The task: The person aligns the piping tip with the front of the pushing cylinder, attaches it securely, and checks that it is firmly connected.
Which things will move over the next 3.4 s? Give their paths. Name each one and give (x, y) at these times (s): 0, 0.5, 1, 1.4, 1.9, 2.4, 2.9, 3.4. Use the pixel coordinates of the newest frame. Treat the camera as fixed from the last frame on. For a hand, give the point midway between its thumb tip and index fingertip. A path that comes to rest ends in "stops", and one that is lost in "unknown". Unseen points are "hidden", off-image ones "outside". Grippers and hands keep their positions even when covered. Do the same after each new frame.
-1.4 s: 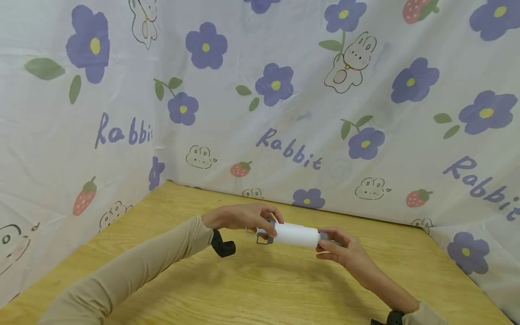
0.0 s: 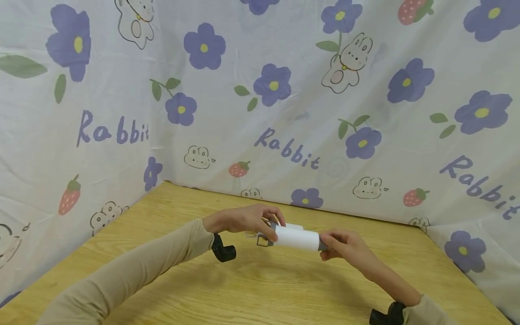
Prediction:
white piping cylinder with gray handle: (293, 237) (296, 237) (294, 236) (293, 241) (291, 233) (294, 237) (295, 235) (290, 249)
gray piping tip: (323, 243) (327, 242) (326, 241) (324, 248) (323, 237) (325, 240) (324, 237) (319, 254)
right hand: (310, 235) (316, 225) (313, 241) (310, 239) (312, 241) (312, 237) (312, 233) (308, 248)

